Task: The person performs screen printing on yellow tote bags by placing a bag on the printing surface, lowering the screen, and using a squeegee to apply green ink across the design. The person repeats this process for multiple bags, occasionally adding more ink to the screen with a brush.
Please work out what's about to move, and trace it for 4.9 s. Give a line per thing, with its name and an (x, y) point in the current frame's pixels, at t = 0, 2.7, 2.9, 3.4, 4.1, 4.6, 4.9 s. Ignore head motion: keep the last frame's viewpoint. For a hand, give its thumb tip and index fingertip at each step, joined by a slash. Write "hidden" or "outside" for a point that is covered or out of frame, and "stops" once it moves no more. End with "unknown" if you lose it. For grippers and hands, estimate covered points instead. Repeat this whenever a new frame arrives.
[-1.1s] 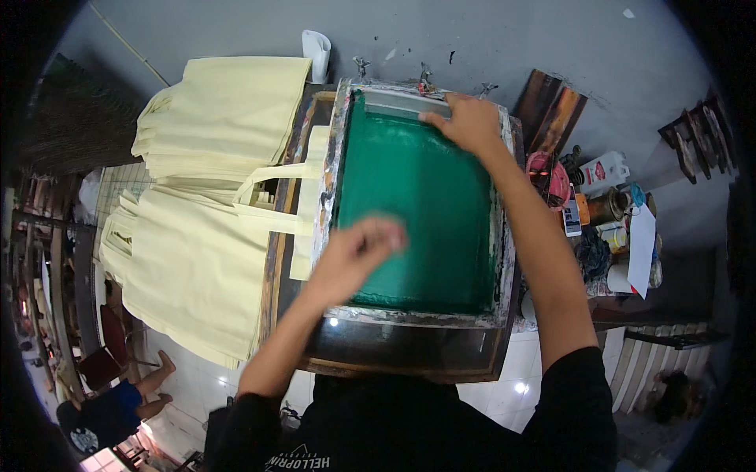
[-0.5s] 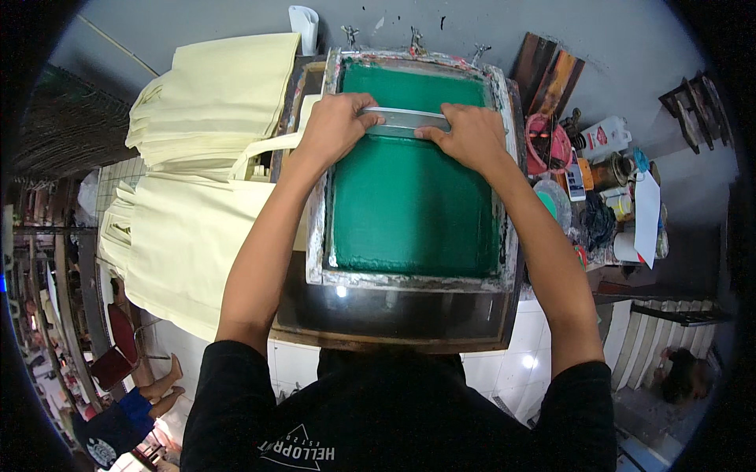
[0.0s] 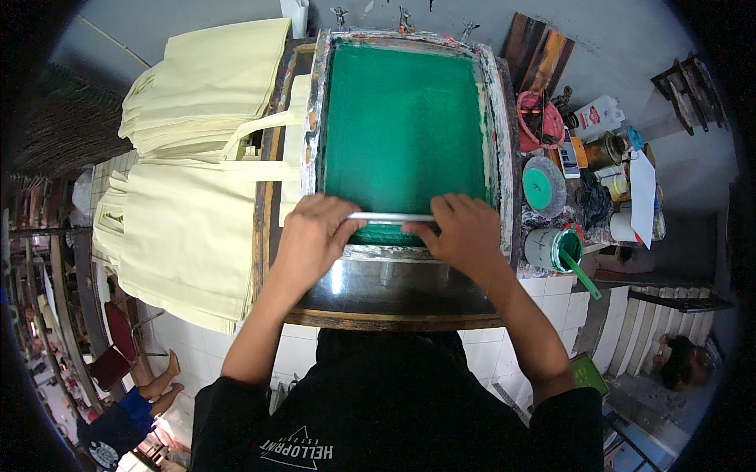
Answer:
green printing screen frame: (406, 139) hidden hidden outside outside stops
yellow tote bag: (183, 236) (189, 250) (188, 247) (288, 208) (367, 168) (374, 165) (378, 162)
left hand: (361, 222)/(352, 212) (246, 308)/(246, 288) (207, 279)/(209, 272) (388, 271)/(400, 253) (442, 110)/(443, 102) (452, 106)/(457, 95) (482, 140)/(465, 95)

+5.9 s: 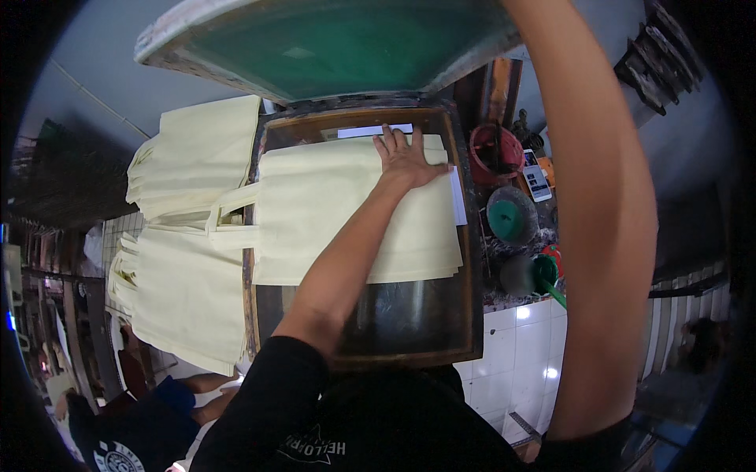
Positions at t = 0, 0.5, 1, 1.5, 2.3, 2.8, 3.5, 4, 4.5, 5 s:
metal-handled squeegee: hidden (356, 258) (360, 285) (352, 129) (353, 150) (356, 246) (331, 180) hidden hidden hidden
green printing screen frame: (337, 45) (367, 194) (369, 193) (374, 200) (362, 196) (362, 196) (328, 153) (350, 43) (372, 33) (363, 33)
yellow tote bag: (357, 212) (267, 220) (267, 220) (267, 220) (267, 220) (267, 220) (267, 220) (364, 204) (336, 213) (262, 212)
left hand: (451, 169)/(414, 126) (355, 306)/(364, 313) (360, 308)/(364, 327) (351, 311)/(363, 315) (330, 152)/(326, 144) (328, 251)/(322, 242) (251, 270)/(194, 208) (285, 215)/(269, 213) (247, 212)/(241, 223) (174, 216)/(174, 225)
right hand: outside (388, 266)/(393, 254) (389, 294)/(394, 285) (372, 131)/(382, 123) (367, 161)/(400, 147) (372, 256)/(404, 241) (420, 190)/(418, 170) outside outside outside

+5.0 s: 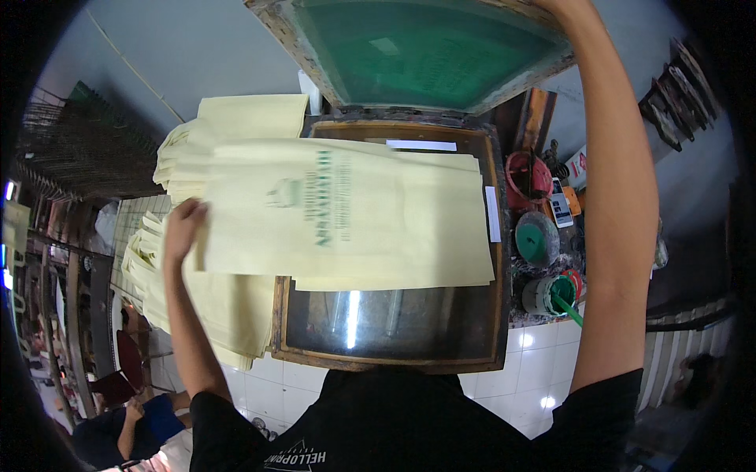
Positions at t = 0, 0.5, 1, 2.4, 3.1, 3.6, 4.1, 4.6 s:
metal-handled squeegee: hidden hidden hidden hidden (399, 237) (394, 290) (392, 145) (388, 132)
green printing screen frame: (419, 50) (406, 48) (417, 49) (418, 53) (405, 196) (406, 202) (407, 211) (403, 205)
yellow tote bag: (301, 210) (220, 221) (220, 221) hidden hidden hidden hidden hidden
yellow tote bag: (431, 224) (399, 220) (404, 222) (403, 219) (296, 218) stops
left hand: (203, 205)/(201, 214) (396, 172)/(392, 154) (387, 167)/(390, 161) (484, 202)/(465, 163) (393, 307)/(399, 303) (397, 315)/(399, 323) (386, 320)/(396, 320) (374, 160)/(368, 144)
right hand: outside outside outside outside (443, 257)/(449, 239) (424, 296)/(432, 290) (410, 150)/(420, 140) (396, 142)/(423, 133)

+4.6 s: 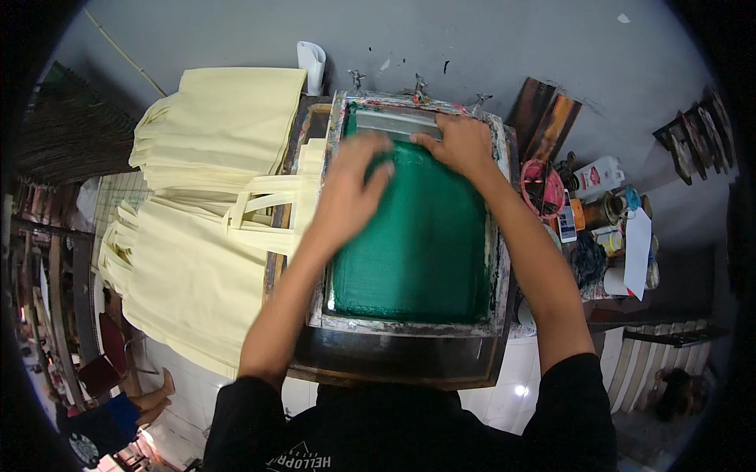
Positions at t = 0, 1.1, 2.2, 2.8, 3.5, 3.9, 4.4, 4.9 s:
metal-handled squeegee: (403, 125) (400, 298) hidden hidden hidden hidden hidden (411, 279)
green printing screen frame: (411, 215) (411, 215) (454, 49) (440, 39) (440, 44) (449, 48) (449, 80) (417, 207)
yellow tote bag: (305, 195) (305, 195) (385, 218) (201, 257) stops
yellow tote bag: hidden hidden (391, 286) (398, 225) (396, 222) (394, 218) (393, 215) (304, 204)
left hand: (391, 164)/(385, 143) (360, 319)/(348, 274) (264, 205)/(255, 202) (487, 202)/(464, 156) (496, 213)/(475, 164) (497, 212)/(474, 157) (503, 195)/(473, 136) (387, 328)/(392, 334)
right hand: (412, 138)/(442, 130) (432, 310)/(443, 304) outside outside outside outside (583, 30)/(572, 35) (437, 289)/(437, 275)

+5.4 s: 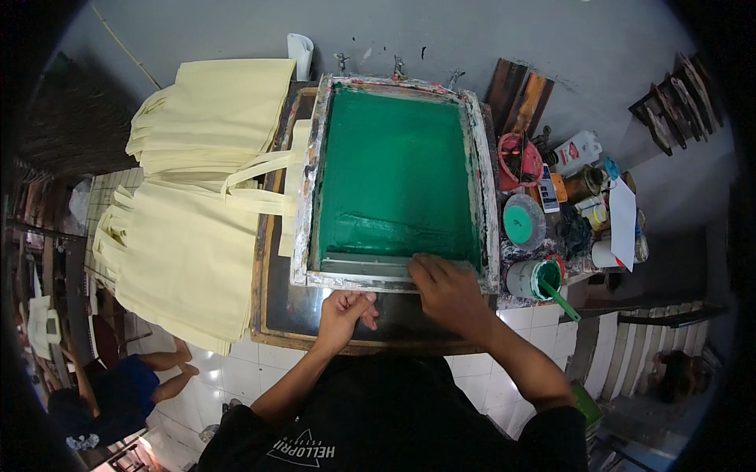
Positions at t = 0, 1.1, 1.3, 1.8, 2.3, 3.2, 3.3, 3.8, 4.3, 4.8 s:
metal-handled squeegee: (390, 267) (384, 110) (385, 129) (383, 223) (393, 233) (331, 177) (324, 176) (304, 182) (317, 191) (321, 186)
left hand: (372, 294)/(373, 304) (361, 106)/(356, 95) (362, 126)/(355, 119) (353, 226)/(347, 216) (334, 276)/(311, 237) (312, 214)/(311, 200) (310, 215)/(308, 201) (301, 221)/(297, 203) (315, 228)/(309, 211) (317, 226)/(313, 213)
right hand: (422, 279)/(416, 267) (395, 119)/(425, 112) (399, 137)/(430, 131) (401, 234)/(431, 225) (406, 246)/(443, 239) (634, 268)/(638, 251) (624, 289)/(630, 270) (557, 296)/(559, 290) (552, 287)/(547, 285) (562, 297)/(557, 294)

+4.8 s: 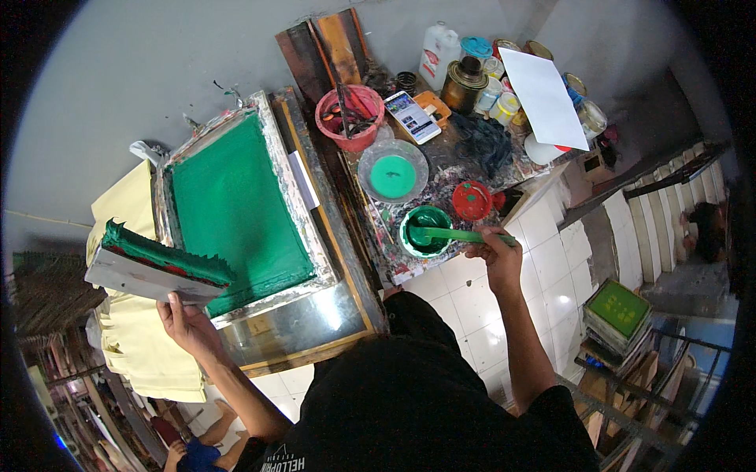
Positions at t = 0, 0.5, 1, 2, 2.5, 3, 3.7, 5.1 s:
metal-handled squeegee: (159, 269) (159, 267) (160, 270) (125, 302) (131, 281) (145, 262) (154, 259) (144, 265)
green ink spatula: (461, 236) (475, 229) (479, 204) (189, 218) (258, 191) (447, 237) (444, 250) (230, 166)
left hand: (169, 298)/(167, 288) (170, 297)/(167, 284) (176, 296)/(170, 290) (139, 323)/(136, 310) (145, 308)/(142, 295) (155, 292)/(149, 275) (165, 290)/(159, 271) (157, 295)/(155, 286)
right hand: (487, 232)/(482, 229) (526, 228)/(516, 226) (553, 203)/(539, 197) (211, 239)/(204, 232) (317, 175)/(318, 167) (488, 232)/(485, 228) (450, 247)/(450, 242) (260, 194)/(251, 182)

